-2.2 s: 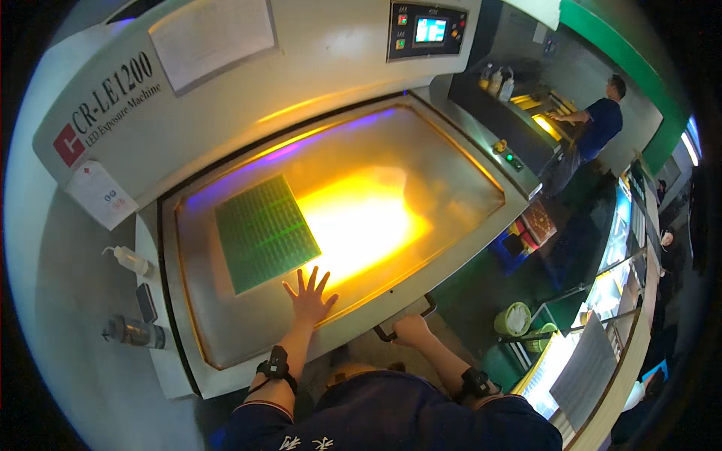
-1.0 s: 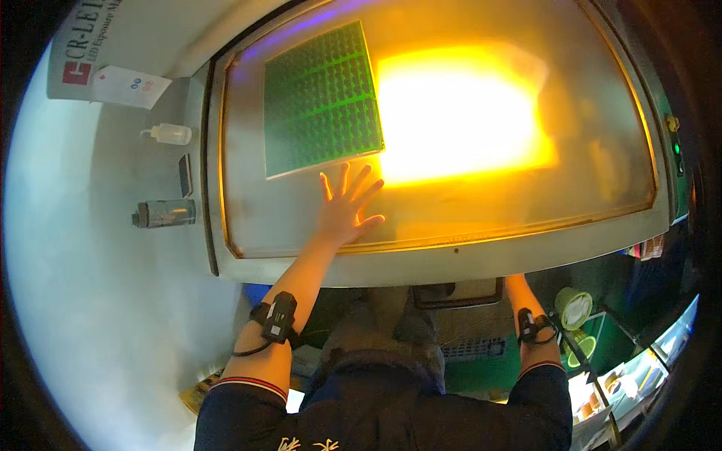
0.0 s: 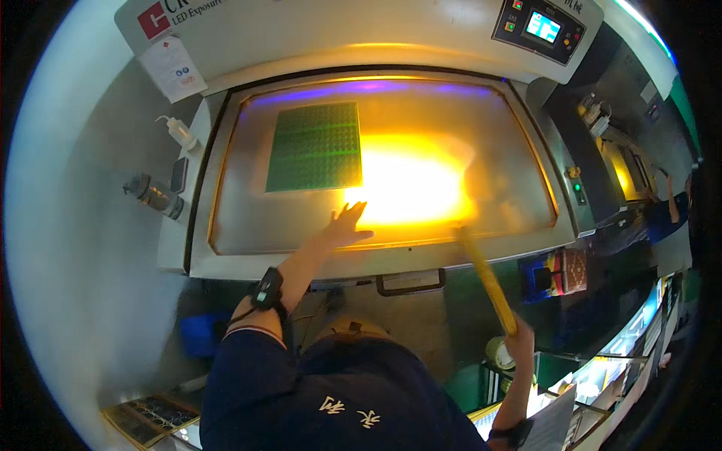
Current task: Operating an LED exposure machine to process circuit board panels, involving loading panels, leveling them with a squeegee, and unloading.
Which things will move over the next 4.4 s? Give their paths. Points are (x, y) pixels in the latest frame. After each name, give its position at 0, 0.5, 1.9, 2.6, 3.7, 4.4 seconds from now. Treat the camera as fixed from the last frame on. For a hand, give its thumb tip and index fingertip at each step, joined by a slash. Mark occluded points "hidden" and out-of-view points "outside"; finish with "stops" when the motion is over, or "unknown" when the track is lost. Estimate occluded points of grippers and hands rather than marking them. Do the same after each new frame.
yellow squeegee with blue blade: (489, 282) (324, 252) (321, 234) (338, 151) (357, 238) hidden
left hand: (370, 240)/(367, 208) (274, 270)/(287, 241) (270, 250)/(285, 225) (299, 159)/(314, 144) (301, 256)/(321, 227) (382, 298)/(382, 290)
right hand: (508, 334)/(509, 319) (371, 257)/(361, 237) (369, 241)/(353, 221) (392, 153)/(374, 141) (406, 245)/(391, 225) (468, 326)/(463, 310)

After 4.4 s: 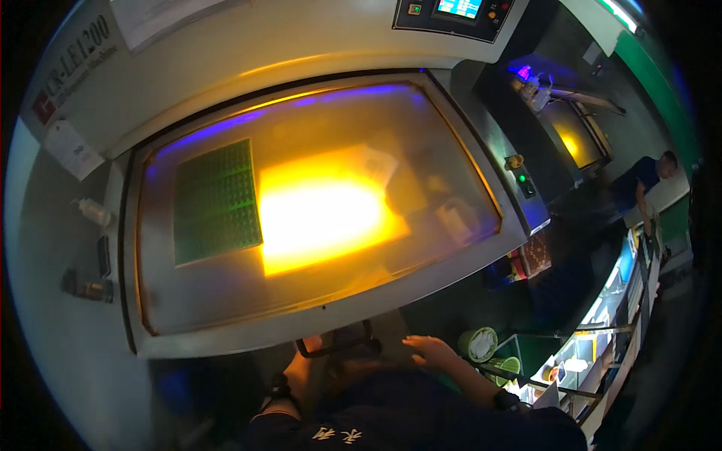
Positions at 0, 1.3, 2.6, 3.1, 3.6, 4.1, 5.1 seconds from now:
sliding exposure tray with clear cover: (316, 205) (312, 204) (300, 208) (300, 208) (291, 235) (289, 194) hidden
left hand: (323, 339)/(322, 330) (316, 350)/(281, 344) (207, 289)/(208, 284) (216, 268)/(198, 255) (218, 269)/(199, 254) (267, 295)/(261, 280) (238, 365)/(233, 354)
right hand: (416, 357)/(408, 341) (510, 198)/(530, 186) (381, 284)/(387, 262) (365, 321)/(370, 300) (362, 317)/(367, 297) (324, 261)/(327, 237) (299, 247)/(298, 221)

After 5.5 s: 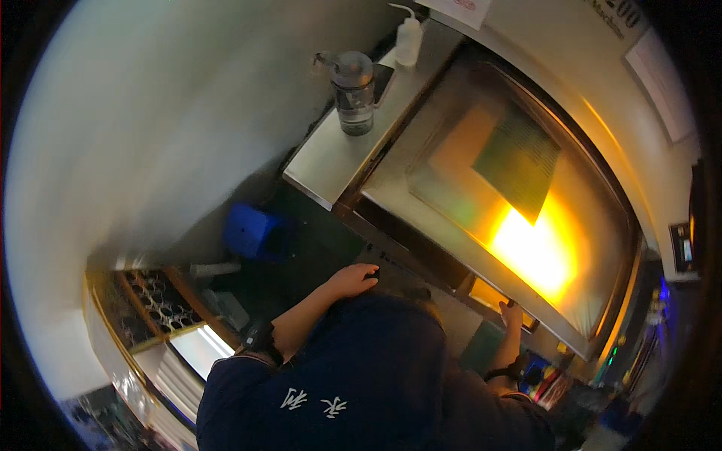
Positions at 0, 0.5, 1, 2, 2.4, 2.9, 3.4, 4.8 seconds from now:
green circuit board panel with dark slots: (519, 165) (519, 165) (517, 199) (511, 243) (508, 261) outside (295, 444) hidden
green circuit board panel: hidden hidden hidden hidden hidden outside outside (519, 233)
hinged exposure frame lid with black handle: (513, 203) (521, 201) (545, 193) (574, 185) outside stops
left hand: (375, 282)/(375, 267) (468, 289)/(481, 239) (520, 220)/(530, 146) (475, 225)/(473, 194) (405, 255)/(422, 220) (449, 401)/(457, 399) outside (486, 237)/(484, 239)
right hand: (502, 302)/(509, 307) (560, 341)/(565, 347) (486, 262)/(500, 250) (498, 259)/(504, 268) (465, 299)/(458, 299) (336, 418)/(340, 410) (302, 422)/(307, 420) (394, 378)/(395, 373)

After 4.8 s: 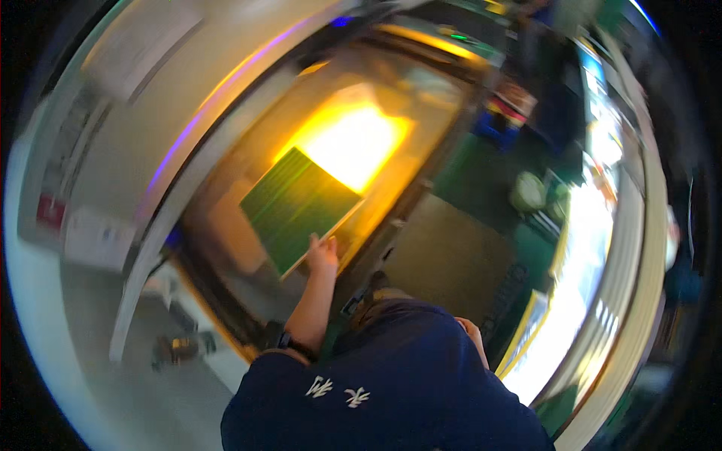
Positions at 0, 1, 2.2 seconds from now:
green circuit board panel: (298, 209) hidden (257, 207)
hinged exposure frame lid with black handle: (226, 130) (276, 170) (325, 176)
left hand: (307, 240)/(312, 238) (310, 250)/(296, 248) (341, 252)/(320, 232)
right hand: (454, 323)/(451, 319) (387, 112)/(375, 96) (436, 241)/(437, 240)

